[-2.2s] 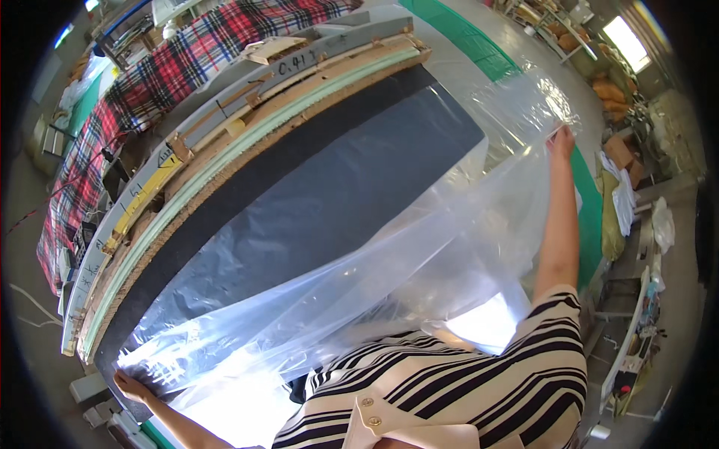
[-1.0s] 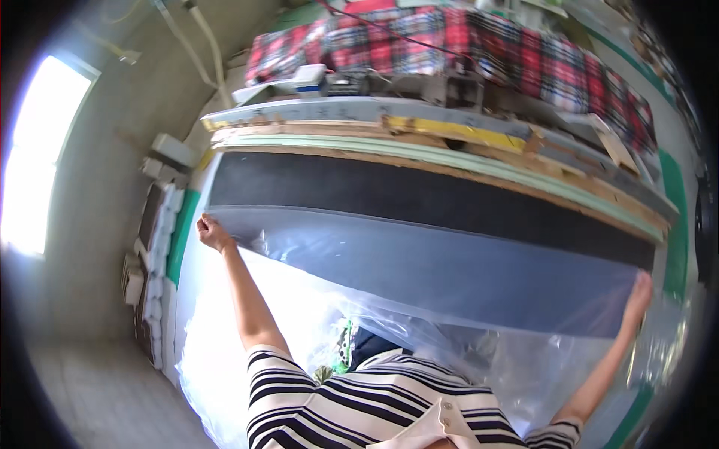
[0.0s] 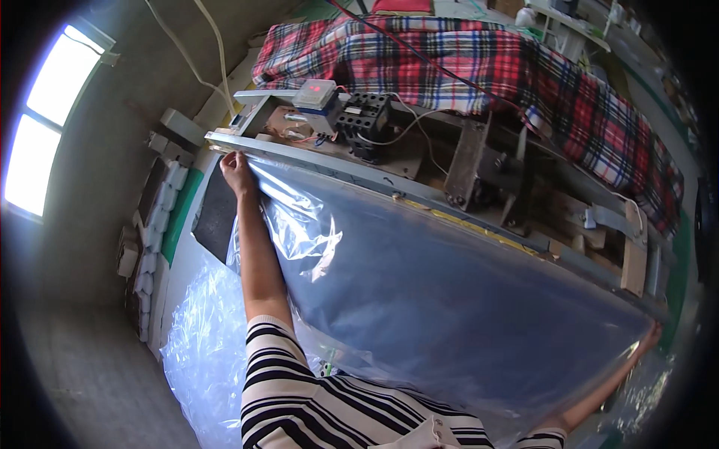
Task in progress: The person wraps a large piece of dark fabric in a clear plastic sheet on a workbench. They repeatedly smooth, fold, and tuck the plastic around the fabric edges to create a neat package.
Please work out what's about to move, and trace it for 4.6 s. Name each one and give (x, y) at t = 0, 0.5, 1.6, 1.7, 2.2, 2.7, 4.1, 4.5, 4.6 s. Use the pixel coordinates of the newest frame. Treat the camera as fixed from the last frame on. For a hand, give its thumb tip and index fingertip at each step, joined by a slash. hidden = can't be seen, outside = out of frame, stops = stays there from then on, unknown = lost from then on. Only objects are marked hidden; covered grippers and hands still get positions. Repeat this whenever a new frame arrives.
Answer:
large clear plastic sheet: (433, 309) (461, 344) (458, 355) (466, 362) (526, 395) (499, 382) (481, 369) (461, 353) (428, 350)
left hand: (239, 152)/(235, 153) (287, 232)/(298, 220) (352, 256)/(348, 256) (263, 221)/(262, 221) (231, 201)/(228, 198) (200, 219)/(199, 215) (192, 223)/(191, 219) (194, 226)/(201, 222) (178, 230)/(180, 226)
right hand: (657, 323)/(658, 322) (655, 351)/(660, 345) (459, 383)/(462, 362) (449, 427)/(454, 411) unknown

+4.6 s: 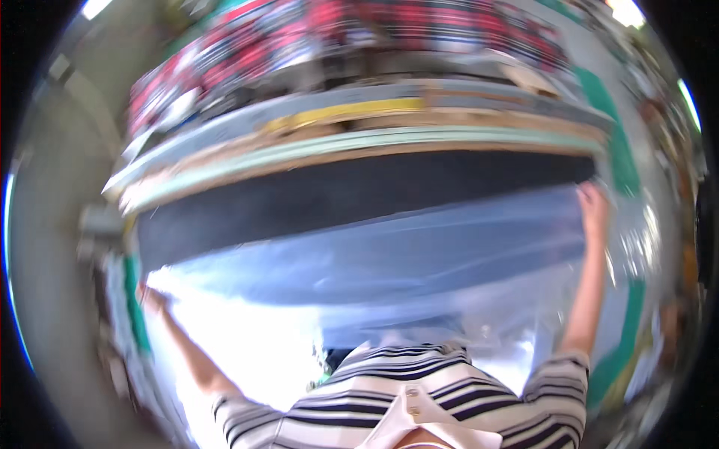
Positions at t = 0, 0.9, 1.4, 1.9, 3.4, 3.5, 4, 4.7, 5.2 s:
large clear plastic sheet: (388, 275) (347, 236) (387, 233) (415, 254) (435, 275) (433, 275) (401, 236) (396, 234) (399, 278)
left hand: (147, 286)/(147, 283) (156, 195)/(151, 201) (169, 168)/(155, 163) (158, 220)/(157, 203) (265, 265)/(264, 265) (264, 264)/(263, 264) (213, 160)/(213, 160) (246, 169)/(243, 165) (205, 246)/(195, 218)
right hand: (580, 194)/(581, 189) (616, 162)/(618, 162) (654, 182)/(654, 182) (514, 194)/(513, 193) (520, 228)/(524, 218) (523, 220)/(525, 212) (578, 152)/(576, 155) (530, 140)/(535, 144) (425, 203)/(429, 198)

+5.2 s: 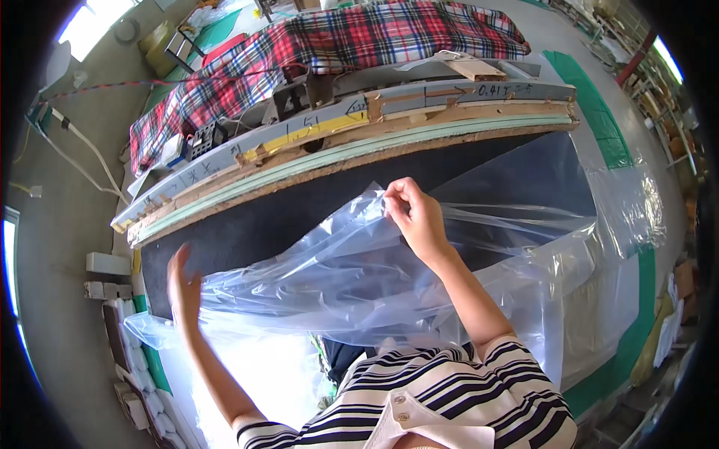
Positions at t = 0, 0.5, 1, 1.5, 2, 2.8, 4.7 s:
large clear plastic sheet: (376, 275) (421, 278) (427, 278) (423, 266) (452, 270) (410, 257) (290, 252)
left hand: (199, 273)/(186, 248) (402, 212)/(406, 215) (397, 202)/(396, 209) (183, 226)/(184, 222) (150, 291)/(151, 293) (153, 291)/(148, 290) (139, 235)/(137, 237)
right hand: (389, 200)/(392, 195) (412, 203)/(415, 196) (427, 245)/(437, 238) (489, 356)/(466, 347) (635, 258)/(633, 247) (554, 178)/(562, 166) (606, 139)/(606, 136)

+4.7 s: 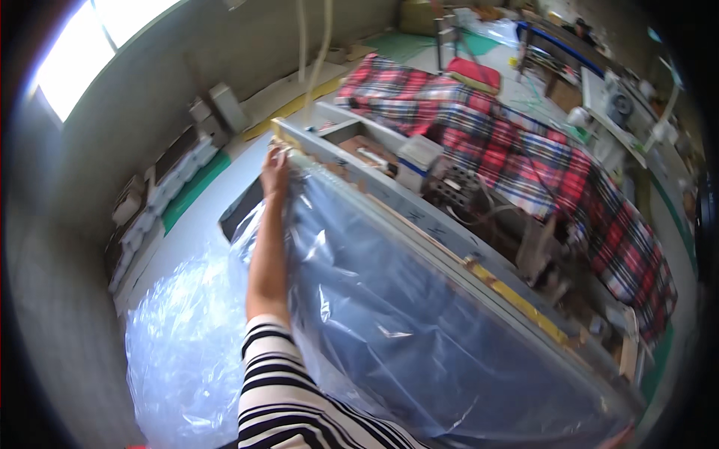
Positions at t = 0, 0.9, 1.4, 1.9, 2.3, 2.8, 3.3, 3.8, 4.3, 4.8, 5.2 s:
large clear plastic sheet: (399, 326) (470, 349) (480, 394) (412, 396) (484, 408) (498, 410) (500, 417) (495, 387) (490, 412) outside outside
left hand: (284, 152)/(280, 149) (372, 170)/(393, 168) (286, 312)/(290, 296) (232, 274)/(237, 246) (278, 226)/(279, 207) (345, 266)/(357, 241) (440, 437)/(486, 424) (435, 434)/(477, 419) outside (528, 424)/(545, 433) (473, 391)/(500, 403)
right hand: (631, 434)/(634, 431) (517, 448)/outside (559, 436)/(568, 432) (596, 438)/(605, 430) outside/(586, 445) (604, 422)/(617, 415) outside outside unknown

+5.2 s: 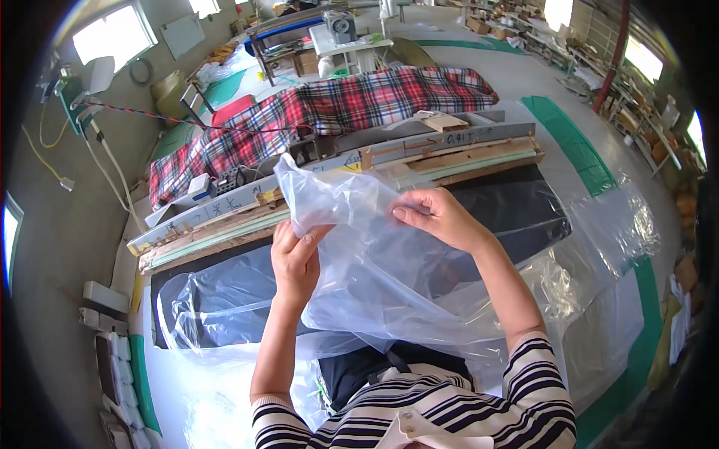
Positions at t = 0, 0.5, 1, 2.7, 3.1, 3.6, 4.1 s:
large clear plastic sheet: (376, 275) (367, 282) (388, 283) (296, 326) (284, 330) (387, 288) (405, 294)
left hand: (309, 238)/(321, 221) (367, 263)/(366, 263) (193, 330)/(195, 320) (231, 329)/(210, 322) (230, 335)/(213, 324) (178, 304)/(183, 304) (156, 324)/(158, 325)
right hand: (403, 220)/(400, 207) (380, 274)/(386, 268) (600, 211)/(599, 209) (292, 252)/(280, 229) (193, 294)/(202, 292) (199, 300)/(194, 287) (537, 243)/(541, 229)

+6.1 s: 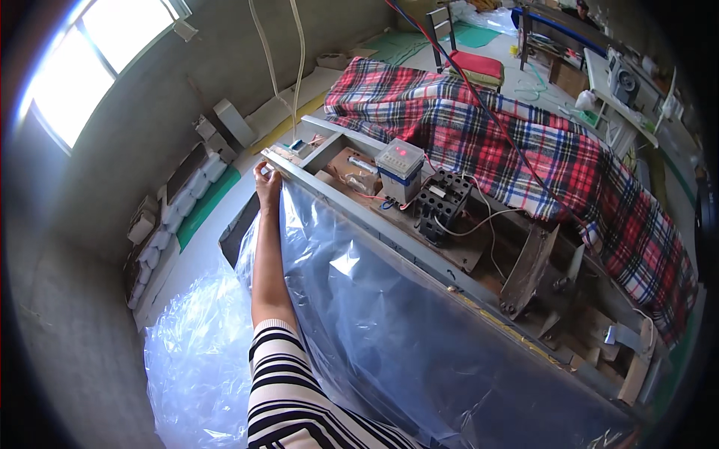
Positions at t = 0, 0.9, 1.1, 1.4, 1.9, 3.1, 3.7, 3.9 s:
large clear plastic sheet: (388, 342) (335, 414) (361, 436) (390, 433) (398, 441) (337, 389) outside outside
left hand: (275, 170)/(263, 162) (292, 414)/(301, 411) (408, 433)/(415, 422) (457, 434)/(463, 426) (433, 429)/(440, 427) (147, 257)/(143, 250) (95, 206)/(96, 189) (184, 163)/(193, 142)
right hand: (641, 422)/(641, 420) (422, 434)/(431, 410) (445, 410)/(453, 391) outside outside (422, 432)/(444, 418) outside unknown

